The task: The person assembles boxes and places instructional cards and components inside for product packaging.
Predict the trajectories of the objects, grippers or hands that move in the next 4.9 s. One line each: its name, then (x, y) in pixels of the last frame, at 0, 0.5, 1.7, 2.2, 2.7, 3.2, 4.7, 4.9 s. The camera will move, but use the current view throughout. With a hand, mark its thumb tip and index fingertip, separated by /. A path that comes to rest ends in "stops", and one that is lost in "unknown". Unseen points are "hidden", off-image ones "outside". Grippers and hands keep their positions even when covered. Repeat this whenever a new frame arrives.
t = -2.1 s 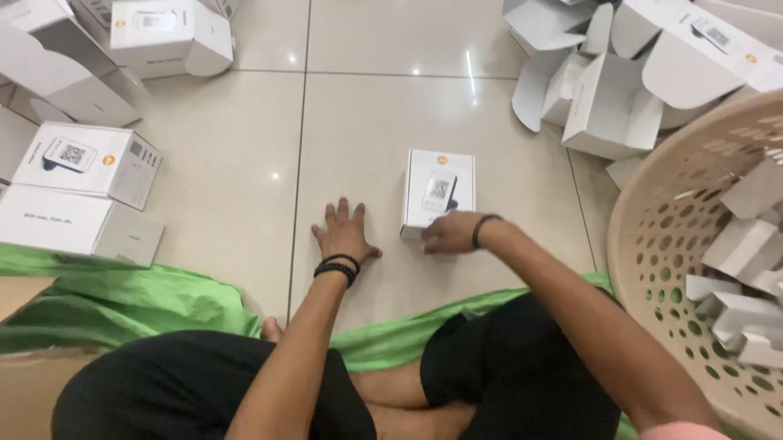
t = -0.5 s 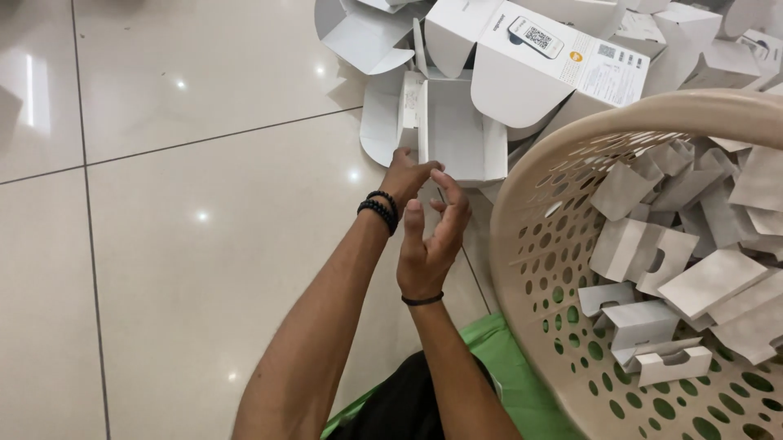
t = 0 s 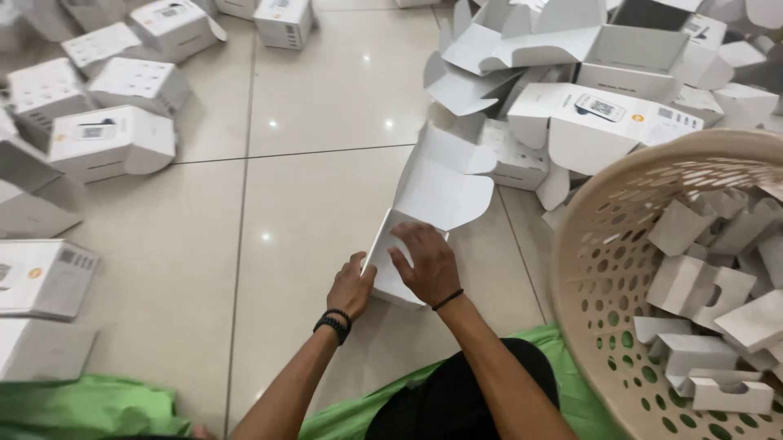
white product box with hinged lid: (410, 251) (335, 311) (352, 342) stops
folded white insert with notch: (688, 350) (688, 350) (698, 330) (666, 285) (457, 287) (476, 328) hidden hidden
left hand: (372, 268)/(361, 255) (327, 344)/(303, 316) outside/(636, 426) (553, 410)/(556, 373) (457, 366)/(452, 334) outside (305, 353)/(289, 323) (173, 397)/(150, 361)
right hand: (397, 242)/(402, 224) (338, 373)/(349, 365) (667, 341)/(674, 329) (689, 311)/(676, 299) (462, 322)/(463, 311) outside (478, 266)/(484, 255) (374, 284)/(375, 271)

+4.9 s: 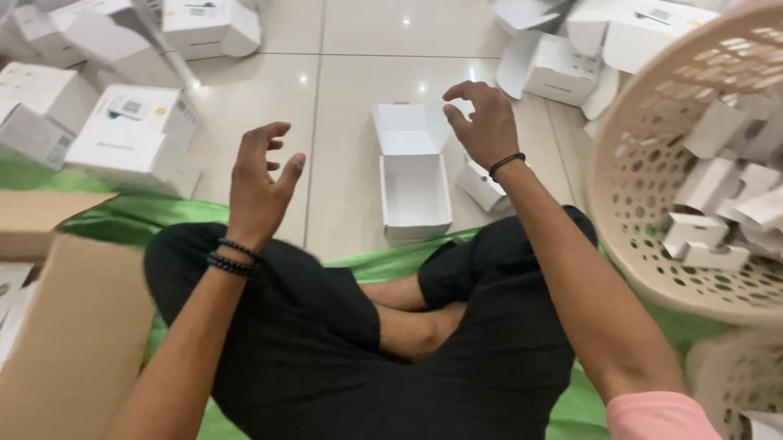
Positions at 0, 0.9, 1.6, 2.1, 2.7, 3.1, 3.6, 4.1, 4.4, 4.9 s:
white QR code instruction card: hidden (52, 326) outside (30, 290) (67, 289) (28, 294) outside (30, 348) (44, 349) (36, 348)
white QR code instruction card: hidden hidden (0, 337) outside (18, 307) outside outside outside (26, 311) (26, 311)
left hand: (299, 159)/(284, 130) (61, 346)/(12, 350) outside outside outside outside outside outside outside outside
right hand: (447, 109)/(448, 101) (50, 346)/(38, 336) (73, 315)/(76, 310) (57, 306)/(57, 287) (90, 274)/(76, 280) (85, 288)/(41, 280) outside (56, 342)/(58, 346) (66, 341)/(68, 346) (58, 344)/(55, 343)

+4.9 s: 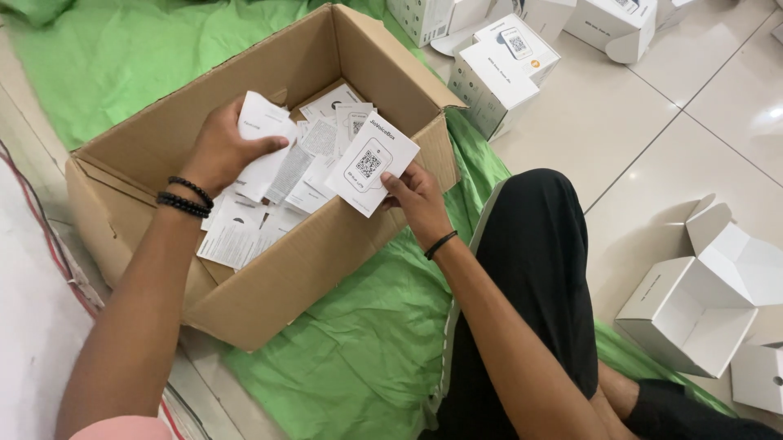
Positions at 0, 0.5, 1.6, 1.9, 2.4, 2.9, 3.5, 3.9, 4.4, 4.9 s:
white QR code instruction card: (371, 164) (398, 159) (451, 170) (426, 182) (419, 187) (419, 186) (427, 193) (561, 209) (727, 280) (710, 300)
bunch of white instruction leaflets: (262, 144) (371, 143) (384, 146) (408, 145) (393, 194) (391, 195) (406, 199) (541, 225) (740, 291) (732, 317)
small white packet: (276, 113) (276, 113) (276, 113) (276, 113) (276, 113) (276, 113) (274, 119) (401, 57) (741, 234) hidden
left hand: (286, 143)/(270, 115) (396, 152)/(360, 100) (384, 155)/(378, 119) (401, 159)/(409, 147) (257, 167)/(259, 166) (277, 218)/(268, 206) (285, 149)/(284, 139) (373, 64)/(371, 57) (683, 217)/(692, 222) (713, 292)/(709, 286)
right hand: (385, 174)/(377, 170) (396, 161)/(383, 154) (464, 166)/(455, 147) (428, 176)/(426, 160) (423, 180)/(417, 166) (427, 177)/(420, 167) (436, 181)/(427, 167) (579, 199)/(564, 182) (746, 283)/(760, 268) (716, 298)/(722, 287)

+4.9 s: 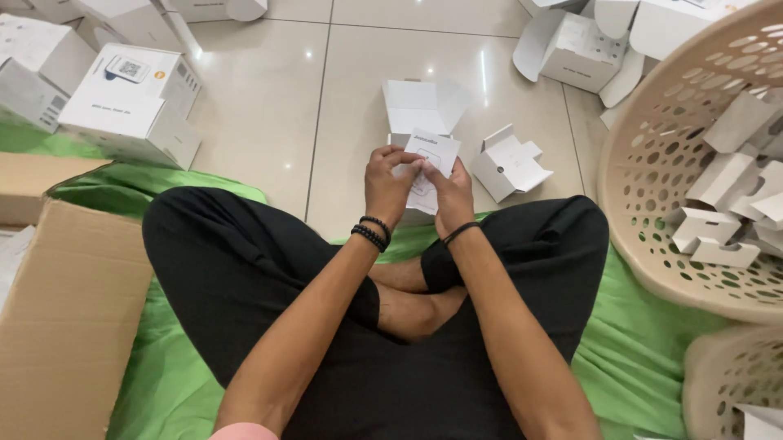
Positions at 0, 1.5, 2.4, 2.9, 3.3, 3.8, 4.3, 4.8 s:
white product box with hinged lid: (418, 147) (418, 147) (418, 147) (418, 147) (425, 183) stops
folded white insert with notch: hidden (513, 164) (503, 145) (421, 161) (418, 185) (434, 194) stops
white insert with round hole: (509, 166) (577, 134) (580, 150) (582, 161) (582, 161) (566, 139) (550, 118) (429, 171)
white QR code instruction card: (428, 167) (417, 179) hidden hidden hidden hidden hidden hidden
left hand: (420, 163)/(418, 159) (434, 209)/(426, 198) (458, 182)/(437, 132) (409, 172)/(392, 151) (400, 185)/(385, 162) (426, 191)/(421, 172) (433, 189)/(427, 169) (394, 155)/(377, 146)
right hand: (428, 164)/(431, 150) (559, 145)/(604, 121) (531, 127)/(521, 114) (430, 159)/(425, 127) (431, 166)/(419, 150) (536, 157)/(554, 131) (553, 148)/(570, 121) (455, 180)/(441, 138)

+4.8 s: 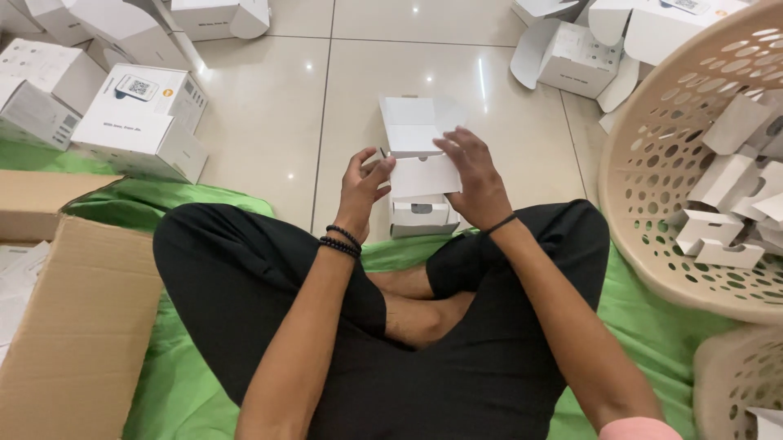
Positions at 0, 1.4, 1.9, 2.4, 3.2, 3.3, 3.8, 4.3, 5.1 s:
white product box with hinged lid: (423, 196) (421, 194) (420, 191) (420, 191) (418, 190) (418, 189) (419, 191) (413, 178) (429, 155)
left hand: (391, 159)/(374, 151) (401, 211)/(399, 169) (412, 185)/(377, 139) (361, 95)/(376, 106) (362, 143)/(382, 150) (365, 143)/(381, 149) (389, 139)/(396, 133) (394, 181)/(379, 156) (392, 153)/(389, 133)
right hand: (450, 183)/(435, 143) (445, 210)/(457, 175) (438, 189)/(458, 168) (487, 100)/(458, 116) (444, 197)/(456, 158) (446, 194)/(458, 155) (513, 156)/(499, 142) (438, 194)/(447, 163) (473, 160)/(474, 145)

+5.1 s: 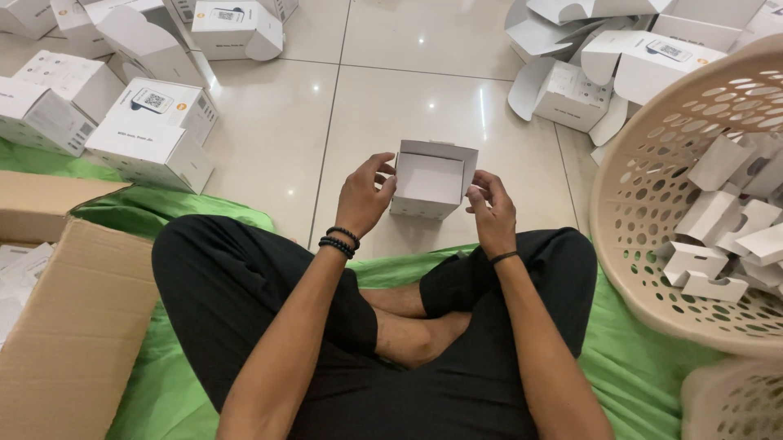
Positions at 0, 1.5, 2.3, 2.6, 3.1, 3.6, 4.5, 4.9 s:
white product box with hinged lid: (431, 181) (445, 44) hidden hidden hidden hidden hidden hidden
white product box with printed icons: (571, 97) (571, 97) (571, 97) (552, 96) (544, 94) (541, 85) (450, 162) (461, 157)
open white box with QR-printed lid: (655, 61) (655, 61) (655, 61) (655, 61) (655, 61) (655, 61) (573, 98) (572, 116)
left hand: (395, 178)/(393, 160) (385, 215)/(378, 177) (435, 196)/(430, 172) (447, 188)/(439, 168) (442, 182)/(432, 162) (427, 196)/(418, 174) (396, 169)/(369, 154) (402, 157)/(397, 157)
right hand: (472, 187)/(474, 173) (428, 136)/(433, 102) (527, 129)/(535, 119) (543, 128)/(562, 100) (477, 183)/(490, 155) (516, 120)/(533, 95) (447, 197)/(452, 160) (484, 146)/(507, 122)

